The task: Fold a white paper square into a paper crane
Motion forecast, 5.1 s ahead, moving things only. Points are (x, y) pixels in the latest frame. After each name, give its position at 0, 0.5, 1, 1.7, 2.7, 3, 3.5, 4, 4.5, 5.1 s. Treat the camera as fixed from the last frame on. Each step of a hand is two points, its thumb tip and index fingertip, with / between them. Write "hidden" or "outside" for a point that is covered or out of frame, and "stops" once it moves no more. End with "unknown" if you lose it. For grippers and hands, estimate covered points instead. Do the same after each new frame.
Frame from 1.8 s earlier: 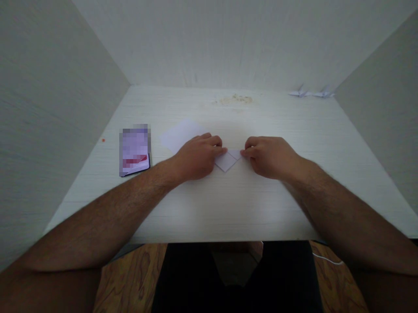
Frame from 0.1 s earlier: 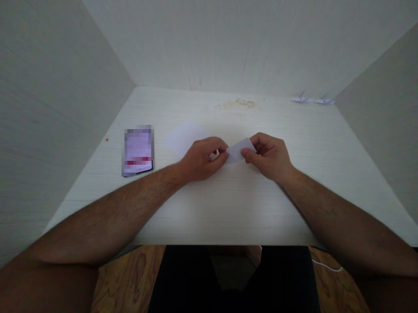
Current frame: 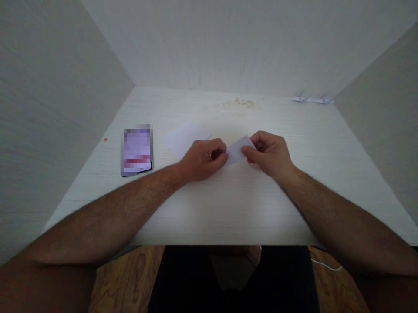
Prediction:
folded white paper: (238, 150) (240, 158) (239, 163) (240, 164) (238, 165) (239, 165) (239, 164) (237, 164) stops
left hand: (225, 156)/(223, 158) (228, 163)/(232, 162) (226, 165)/(234, 161) (226, 172)/(234, 166) (223, 173)/(232, 167) (222, 174)/(232, 167) (222, 173)/(231, 167) (221, 171)/(230, 167) (221, 171)/(231, 167) (223, 171)/(238, 162)
right hand: (240, 149)/(247, 150) (248, 154)/(248, 155) (243, 156)/(239, 157) (244, 157)/(241, 159) (243, 157)/(242, 158) (243, 157)/(242, 158) (243, 157)/(238, 158) (243, 154)/(239, 155) (247, 159)/(241, 161) (246, 165)/(244, 167)

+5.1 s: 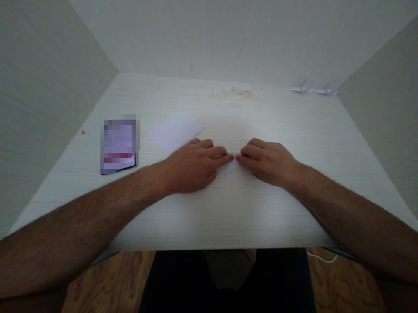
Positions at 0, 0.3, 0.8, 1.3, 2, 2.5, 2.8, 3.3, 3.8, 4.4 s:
right hand: (242, 161)/(240, 164) (243, 161)/(242, 164) (243, 160)/(241, 163) (242, 160)/(240, 162) (245, 159)/(241, 163) (247, 162)/(241, 164) (246, 161)/(242, 165) (246, 162)/(243, 165) (252, 161)/(249, 165) (254, 158)/(255, 164)

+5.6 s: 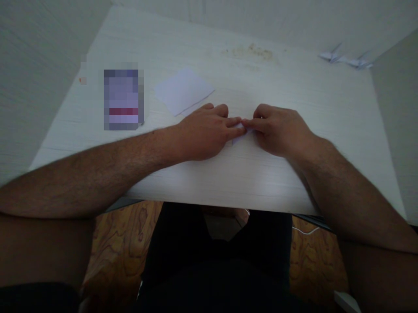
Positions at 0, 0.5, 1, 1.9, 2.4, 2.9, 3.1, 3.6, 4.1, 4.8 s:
folded white paper: (240, 129) (243, 126) (252, 133) (242, 114) (239, 103) stops
left hand: (228, 137)/(247, 134) (226, 135)/(244, 131) (230, 140)/(244, 133) (230, 123)/(241, 114) (224, 106)/(242, 101) (223, 106)/(240, 98) (223, 105)/(238, 98) (218, 101)/(227, 100) (234, 105)/(235, 95) (237, 110)/(240, 100)
right hand: (256, 130)/(242, 124) (261, 127)/(247, 128) (265, 132)/(254, 130) (254, 120)/(241, 111) (257, 108)/(244, 104) (258, 108)/(245, 105) (259, 108)/(252, 107) (259, 108)/(256, 108) (252, 102)/(249, 101) (249, 104)/(245, 102)

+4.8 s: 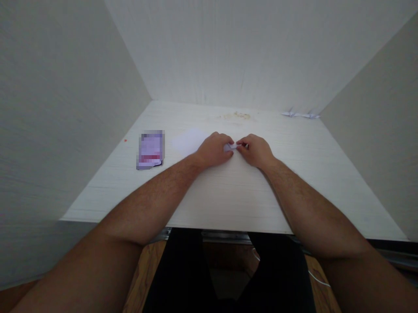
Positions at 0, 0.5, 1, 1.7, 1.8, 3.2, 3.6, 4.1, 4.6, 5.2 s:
folded white paper: (232, 147) (234, 145) (236, 141) (238, 139) (237, 139) (239, 142) (241, 143) (238, 145) stops
left hand: (230, 151)/(232, 144) (229, 146)/(231, 144) (232, 146)/(233, 141) (235, 148)/(237, 137) (235, 150)/(237, 138) (237, 150)/(237, 137) (239, 150)/(240, 136) (237, 138)/(236, 140) stops
right hand: (239, 146)/(236, 145) (239, 147)/(236, 143) (241, 140)/(239, 142) (241, 137)/(243, 132) (240, 138)/(243, 132) (242, 143)/(239, 136) (241, 144)/(240, 141) (240, 143)/(238, 143) (238, 144)/(237, 145) (239, 144)/(235, 141)

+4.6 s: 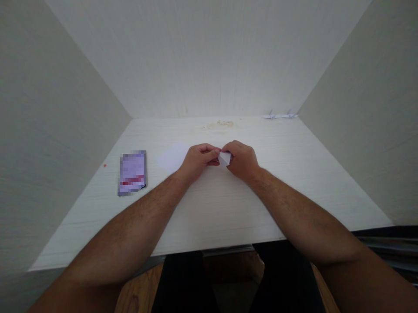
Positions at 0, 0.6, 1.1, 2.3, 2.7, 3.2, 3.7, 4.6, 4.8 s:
folded white paper: (225, 158) (222, 158) (224, 156) (218, 152) (218, 150) (215, 155) (216, 157) stops

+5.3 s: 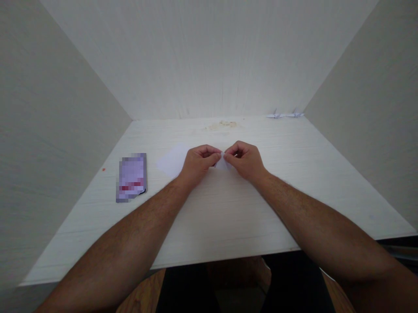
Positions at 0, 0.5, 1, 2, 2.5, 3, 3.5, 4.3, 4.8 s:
left hand: (223, 156)/(221, 154) (222, 156)/(220, 156) (221, 154)/(219, 155) (222, 156)/(219, 155) (223, 156)/(219, 157) (218, 150)/(215, 152) (215, 149)/(211, 151) (216, 150)/(215, 153) (217, 153)/(215, 156)

